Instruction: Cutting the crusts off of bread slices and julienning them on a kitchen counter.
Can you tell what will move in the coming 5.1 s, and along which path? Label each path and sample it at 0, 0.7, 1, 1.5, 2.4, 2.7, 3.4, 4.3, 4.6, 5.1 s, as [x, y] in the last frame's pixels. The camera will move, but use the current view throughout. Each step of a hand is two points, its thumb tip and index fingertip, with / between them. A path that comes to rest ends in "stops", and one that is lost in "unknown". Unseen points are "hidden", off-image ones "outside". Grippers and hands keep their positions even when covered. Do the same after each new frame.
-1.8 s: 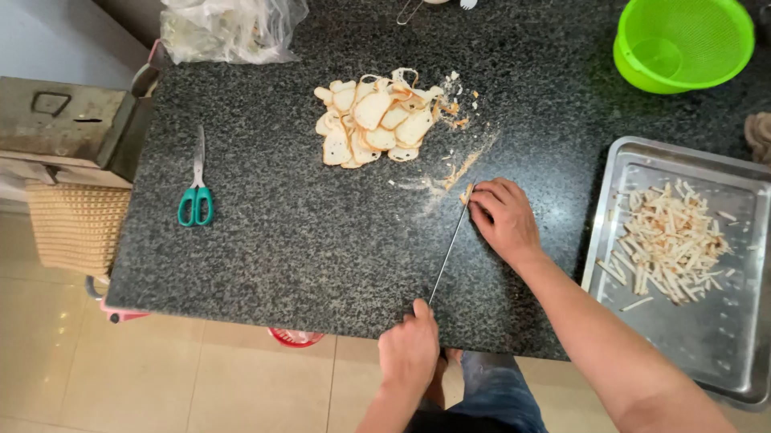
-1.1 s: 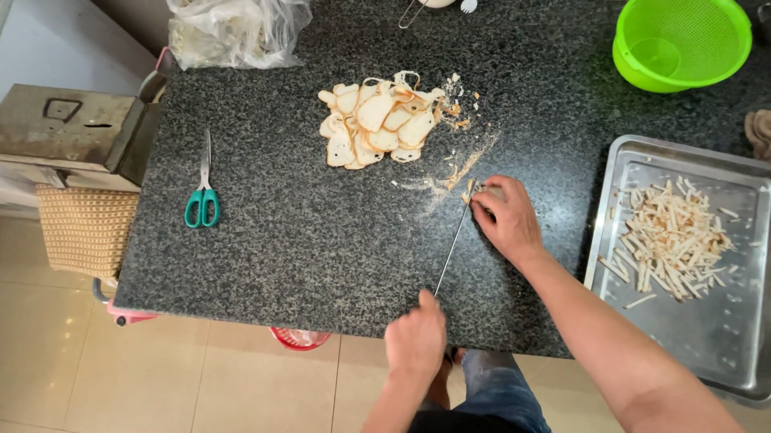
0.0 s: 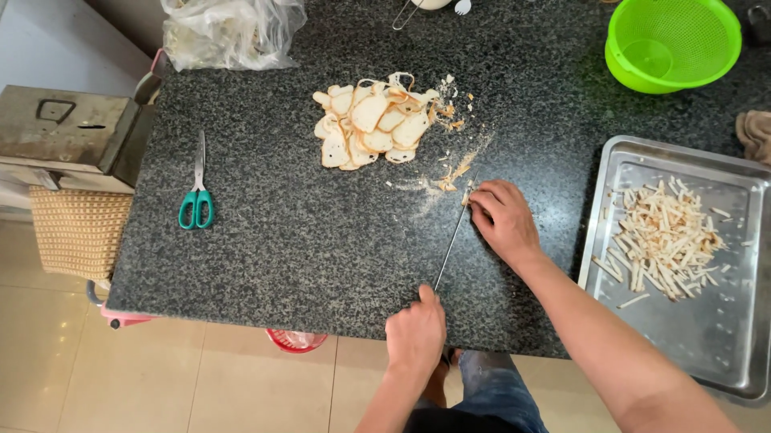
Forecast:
long kitchen knife: [453, 242] [446, 251] [442, 240] [457, 247] [446, 266] [453, 247] [465, 236] [449, 262] [465, 244] [465, 244]
left hand: [433, 300]/[422, 304] [424, 311]/[413, 315] [426, 290]/[417, 296] [437, 302]/[426, 310] [424, 330]/[412, 326] [434, 304]/[426, 314] [443, 293]/[434, 295] [429, 326]/[415, 321] [445, 301]/[434, 306] [441, 299]/[433, 305]
right hand: [474, 206]/[473, 198] [475, 205]/[473, 199] [476, 207]/[480, 200] [482, 207]/[481, 198] [481, 206]/[482, 203] stops

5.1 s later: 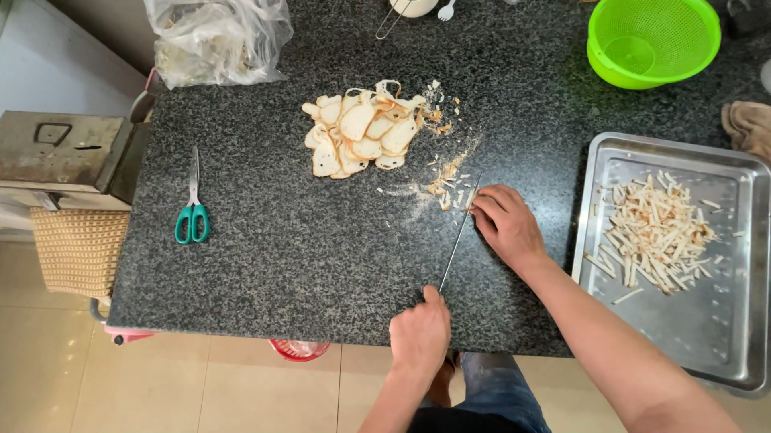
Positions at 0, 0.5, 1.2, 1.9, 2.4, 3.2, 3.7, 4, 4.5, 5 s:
long kitchen knife: [457, 244] [457, 242] [448, 269] [461, 243] [462, 233] [457, 247] [437, 261] [459, 246] stops
left hand: [436, 300]/[427, 307] [437, 302]/[428, 307] [429, 332]/[412, 322] [441, 299]/[432, 306] [441, 291]/[433, 294] [436, 305]/[428, 308] [420, 319]/[410, 326] [439, 301]/[430, 308] [435, 300]/[426, 308] [433, 308]/[422, 309]

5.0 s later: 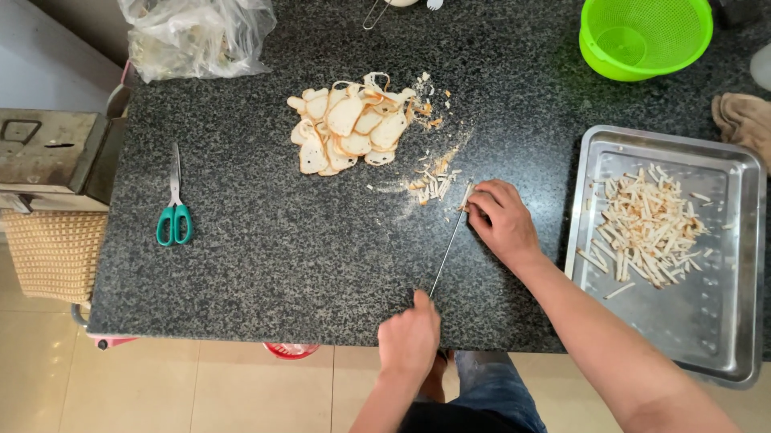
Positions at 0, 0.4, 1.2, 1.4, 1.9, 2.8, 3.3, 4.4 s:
long kitchen knife: [448, 248] [445, 260] [451, 245] [454, 244] [458, 234] [451, 254] [451, 244] [454, 247]
left hand: [428, 307]/[416, 308] [424, 320]/[415, 324] [432, 300]/[422, 307] [433, 300]/[424, 305] [436, 289]/[425, 292] [429, 317]/[420, 323] [431, 299]/[422, 306] [432, 305]/[421, 307]

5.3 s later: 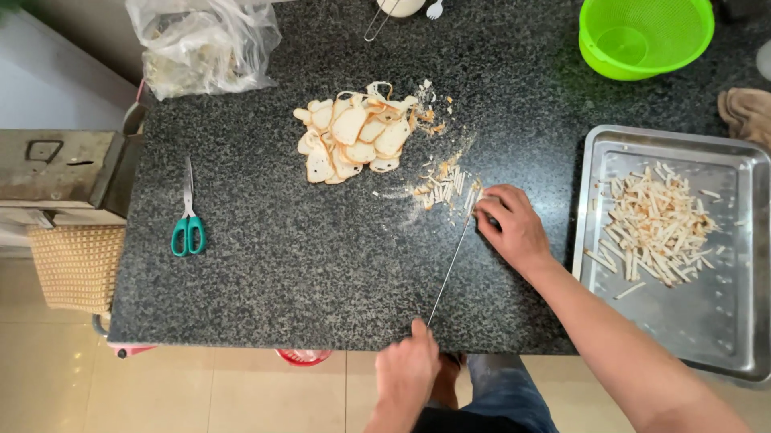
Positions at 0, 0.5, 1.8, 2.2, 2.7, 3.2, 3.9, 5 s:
long kitchen knife: [447, 274] [464, 247] [467, 235] [459, 250] [452, 251] [462, 250] [466, 241] [453, 248]
left hand: [427, 338]/[414, 341] [443, 303]/[432, 307] [447, 291]/[435, 292] [436, 306]/[427, 310] [434, 306]/[425, 320] [443, 304]/[432, 310] [445, 298]/[435, 303] [434, 303]/[426, 311]

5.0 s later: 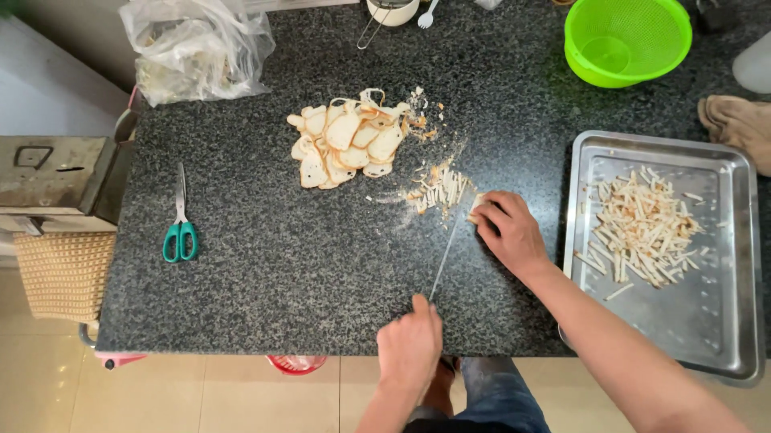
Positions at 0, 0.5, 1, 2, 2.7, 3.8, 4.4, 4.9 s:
long kitchen knife: [446, 253] [461, 246] [465, 242] [456, 262] [463, 252] [464, 249] [454, 272] [464, 248]
left hand: [428, 308]/[420, 317] [441, 303]/[429, 308] [444, 300]/[433, 302] [436, 323]/[424, 326] [443, 310]/[431, 313] [443, 306]/[433, 312] [433, 334]/[422, 338] [444, 305]/[433, 310]

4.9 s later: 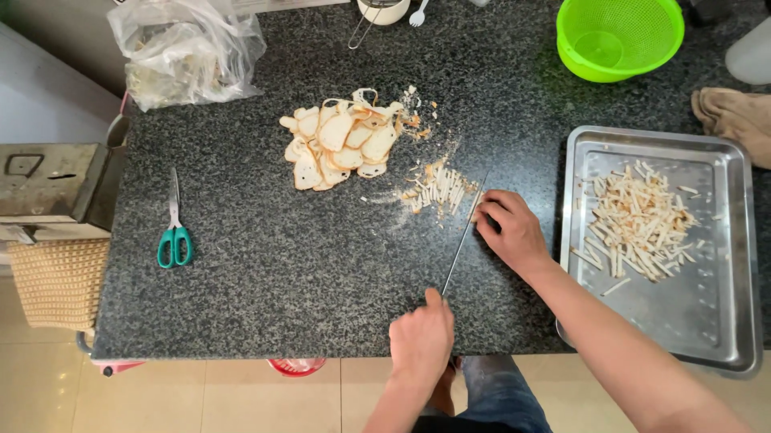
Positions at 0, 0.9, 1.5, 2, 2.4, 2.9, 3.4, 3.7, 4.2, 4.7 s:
long kitchen knife: [460, 247] [457, 259] [459, 253] [443, 267] [462, 254] [462, 254] [459, 258] [457, 264] [447, 288] [461, 255]
left hand: [441, 304]/[431, 309] [436, 319]/[423, 317] [441, 310]/[429, 314] [427, 324]/[415, 330] [442, 310]/[432, 318] [440, 311]/[429, 317] [439, 315]/[426, 321] [438, 321]/[426, 325] [427, 347]/[415, 350] [441, 311]/[430, 316]

